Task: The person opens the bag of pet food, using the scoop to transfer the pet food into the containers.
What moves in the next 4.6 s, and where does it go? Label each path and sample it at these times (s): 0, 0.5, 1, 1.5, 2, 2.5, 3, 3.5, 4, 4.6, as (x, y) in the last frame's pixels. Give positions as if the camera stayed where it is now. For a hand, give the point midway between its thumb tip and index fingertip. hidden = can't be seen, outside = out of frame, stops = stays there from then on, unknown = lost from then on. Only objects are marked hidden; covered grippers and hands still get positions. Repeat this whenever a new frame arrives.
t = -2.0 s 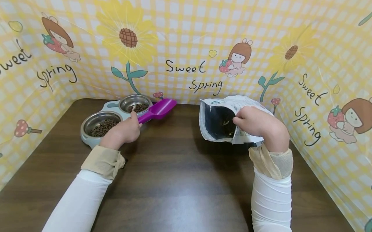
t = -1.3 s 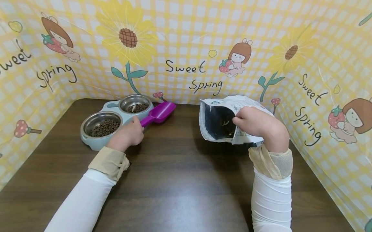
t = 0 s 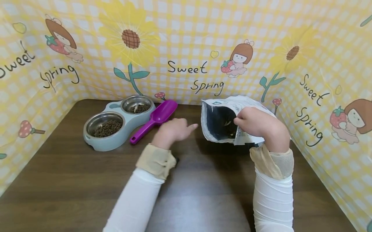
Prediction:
teal and white pet food bag: (235, 121) (236, 120) (235, 119) (231, 118) (232, 119) (232, 119) (231, 116) (233, 114) stops
left hand: (186, 126) (200, 132) (207, 127) (209, 114) (207, 106) (204, 100) (213, 99) (219, 108) (216, 90) (215, 70)
right hand: (233, 124) (234, 123) (234, 120) (222, 122) (220, 122) (226, 117) (236, 109) (240, 101) (243, 103) (247, 105)

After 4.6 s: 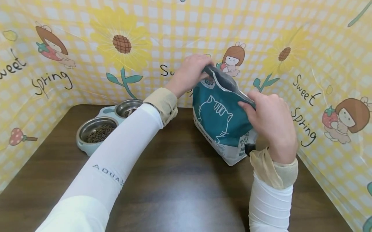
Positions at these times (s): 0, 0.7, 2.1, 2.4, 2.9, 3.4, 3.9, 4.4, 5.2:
left hand: (207, 73) (203, 71) (216, 81) (216, 81) (221, 84) (230, 89) (232, 88) (235, 88) (225, 86)
right hand: (238, 107) (243, 104) (256, 92) (255, 91) (256, 91) (256, 92) (250, 88) (242, 86) (239, 84)

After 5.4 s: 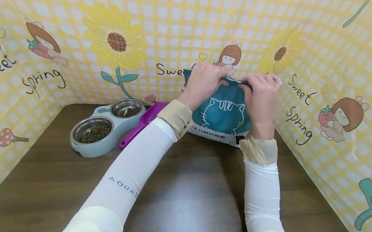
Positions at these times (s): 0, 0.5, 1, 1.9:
teal and white pet food bag: (220, 110) (213, 103) (211, 102) hidden
left hand: (220, 84) (205, 76) (186, 69) unknown
right hand: (234, 80) (240, 80) (243, 77) unknown

